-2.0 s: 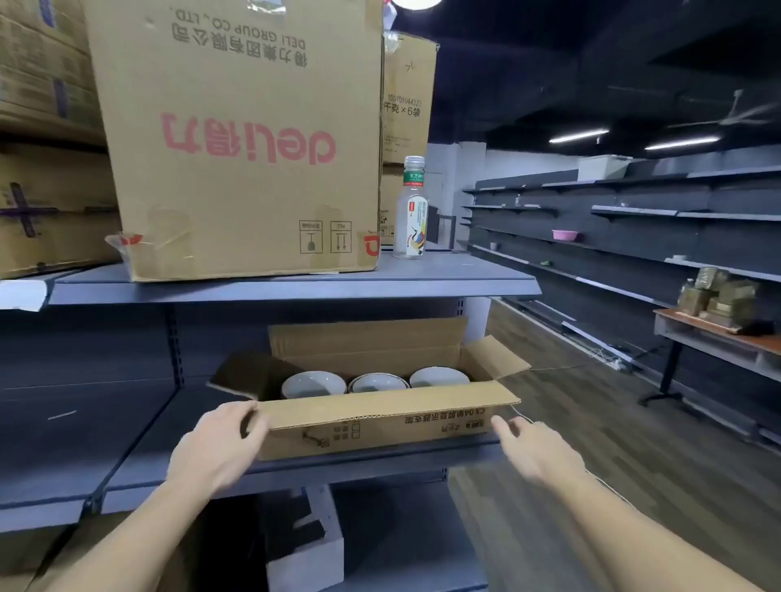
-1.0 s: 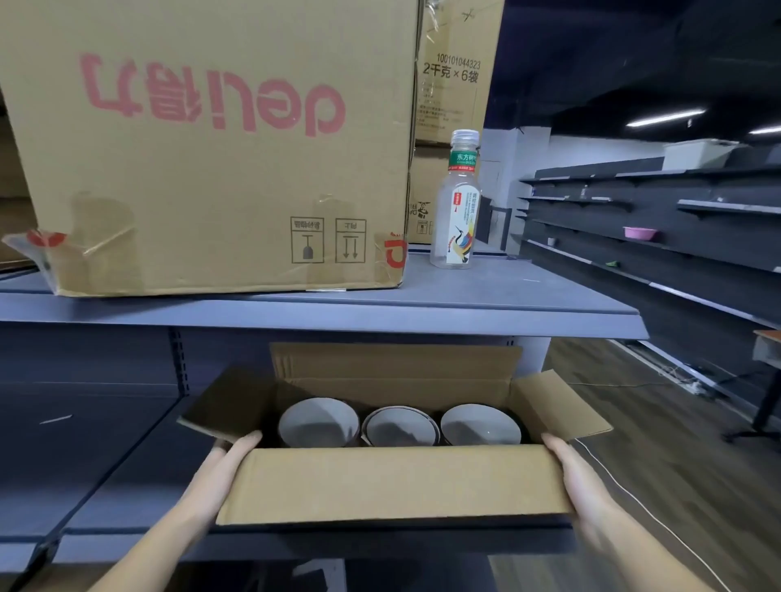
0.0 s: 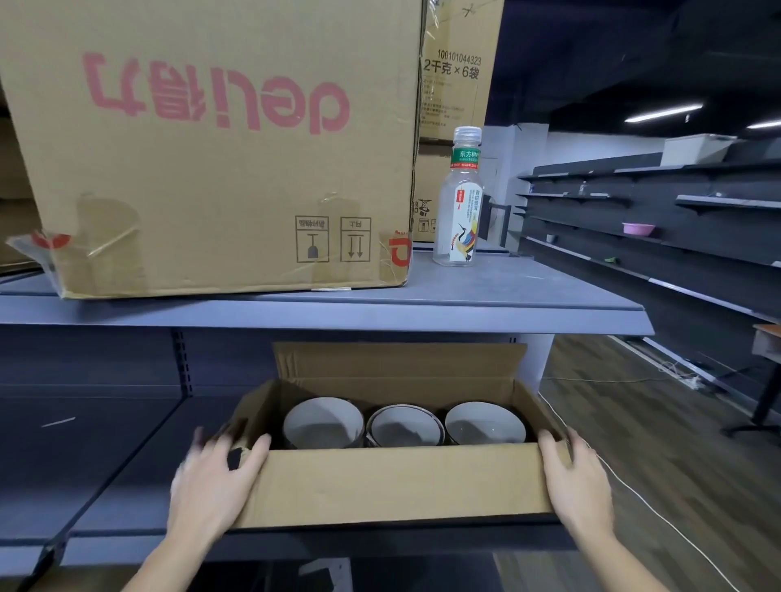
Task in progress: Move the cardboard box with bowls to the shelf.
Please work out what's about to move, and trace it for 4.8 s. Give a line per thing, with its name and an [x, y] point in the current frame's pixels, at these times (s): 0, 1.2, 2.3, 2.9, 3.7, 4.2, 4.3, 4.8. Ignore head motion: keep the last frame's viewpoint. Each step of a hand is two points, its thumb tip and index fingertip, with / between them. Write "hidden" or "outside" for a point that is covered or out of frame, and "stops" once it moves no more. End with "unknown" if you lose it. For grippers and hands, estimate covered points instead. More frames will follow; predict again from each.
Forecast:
open cardboard box with bowls: [400, 444] [397, 451] outside outside hidden hidden hidden hidden
left hand: [267, 434]/[238, 426] [254, 449]/[247, 421] outside unknown
right hand: [544, 432]/[565, 427] [542, 439]/[551, 426] outside/[550, 564] outside outside unknown

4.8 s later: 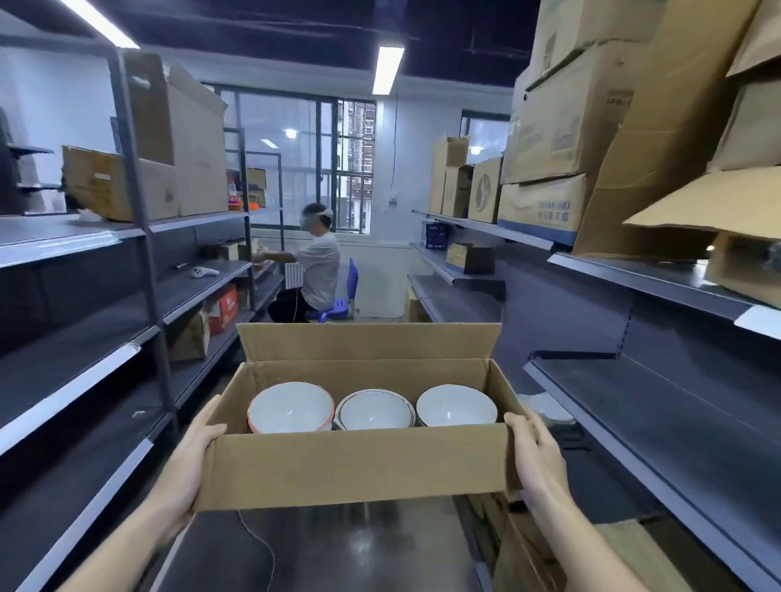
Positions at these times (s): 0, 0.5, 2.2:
open cardboard box with bowls: [366, 422] [375, 365] [392, 289]
left hand: [221, 422]/[231, 392] [268, 367]/[270, 349] [334, 295]/[331, 284]
right hand: [508, 414]/[514, 398] [476, 355]/[481, 347] [439, 279]/[445, 278]

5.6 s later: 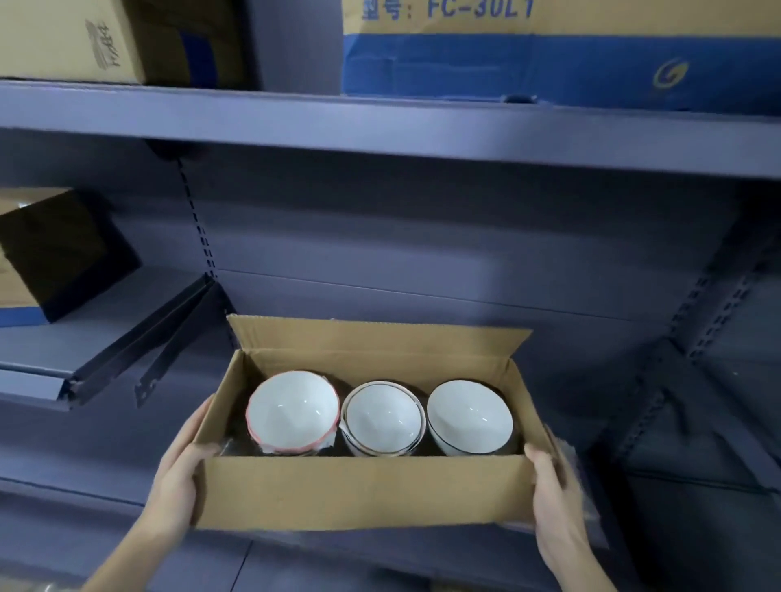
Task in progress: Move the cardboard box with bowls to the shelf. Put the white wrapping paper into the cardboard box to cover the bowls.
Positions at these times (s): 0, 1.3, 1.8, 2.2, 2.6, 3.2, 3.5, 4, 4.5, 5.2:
open cardboard box with bowls: [376, 437] [335, 448] stops
white wrapping paper sheet: hidden [530, 476] [530, 476] [530, 476] [530, 476] [530, 476] [530, 476] [530, 476] [530, 476] [505, 473]
left hand: [217, 441]/[228, 393] [236, 442]/[249, 424] unknown
right hand: [528, 438]/[538, 416] [426, 470]/[439, 452] unknown

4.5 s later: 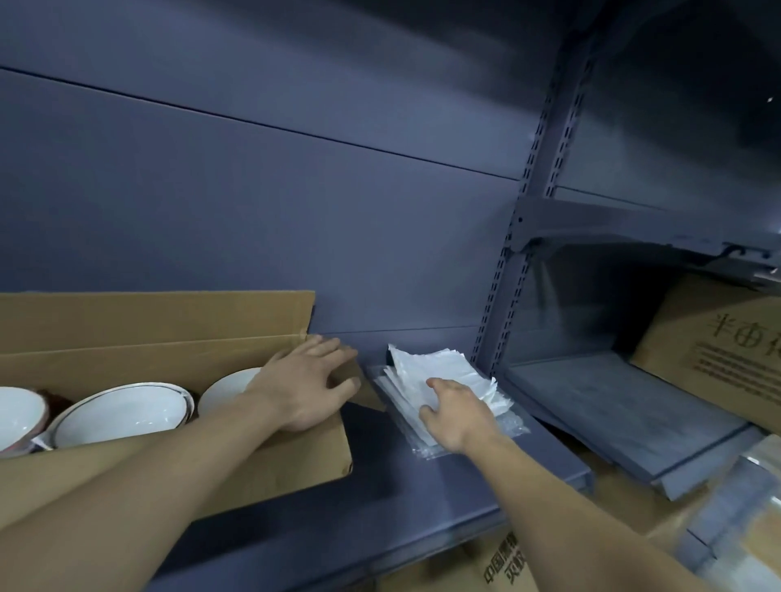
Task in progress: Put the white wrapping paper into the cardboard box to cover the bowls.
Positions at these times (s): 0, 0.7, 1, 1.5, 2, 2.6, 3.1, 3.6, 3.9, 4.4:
white wrapping paper sheet: [437, 372] [418, 378] [403, 341] [122, 335] [20, 312] [16, 378] [16, 334] [30, 345] [45, 364] [35, 372]
left hand: [357, 375]/[358, 342] [372, 368]/[372, 324] [330, 338]/[288, 280] [60, 348]/[54, 316] outside outside outside outside outside outside
right hand: [425, 402]/[431, 376] [448, 369]/[448, 392] [420, 306]/[414, 322] [178, 287]/[153, 309] [65, 294]/[99, 240] [62, 368]/[31, 360] [52, 319]/[39, 329] [39, 336]/[37, 352] [49, 358]/[51, 372] [34, 338]/[37, 358]

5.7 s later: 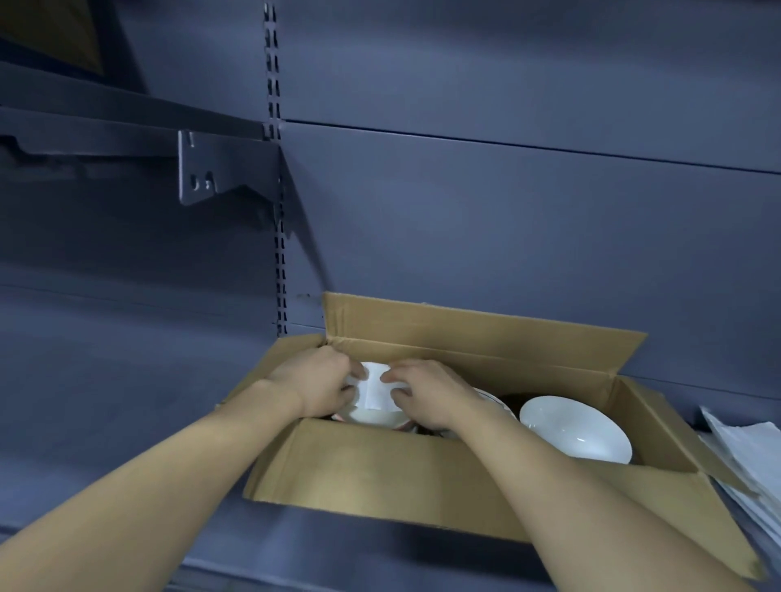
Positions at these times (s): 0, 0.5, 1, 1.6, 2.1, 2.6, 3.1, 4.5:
white wrapping paper sheet: [749, 455] [749, 455] [749, 455] [749, 455] [749, 455] [730, 456] [707, 421] [427, 320]
left hand: [354, 383]/[371, 370] [360, 375]/[372, 362] [376, 371]/[383, 341] [539, 403]/[509, 367] [767, 449]/[737, 406] [778, 480]/[771, 431] [764, 456]/[779, 399] [402, 297]/[408, 291]
right hand: [396, 386]/[380, 371] [394, 381]/[383, 376] [398, 371]/[386, 365] [547, 394]/[539, 367] outside outside outside [511, 355]/[488, 325]

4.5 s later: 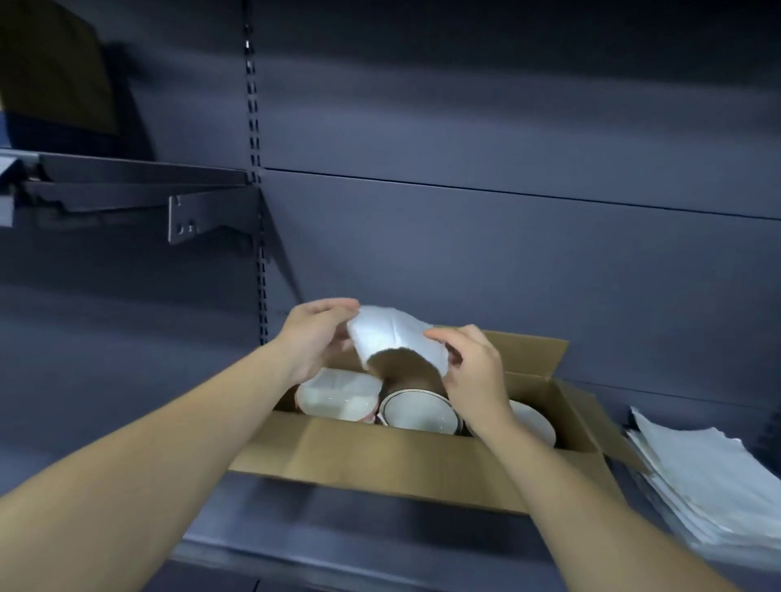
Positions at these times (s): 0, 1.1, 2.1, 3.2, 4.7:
white wrapping paper sheet: [397, 334] [434, 370] [426, 376] [428, 380] [406, 415]
left hand: [354, 311]/[359, 305] [388, 347]/[395, 348] [381, 353]/[388, 358] [384, 355]/[389, 357] [389, 392]/[394, 392]
right hand: [444, 358]/[424, 333] [480, 366]/[471, 376] [468, 372]/[469, 385] [471, 378]/[469, 394] [418, 421]/[410, 388]

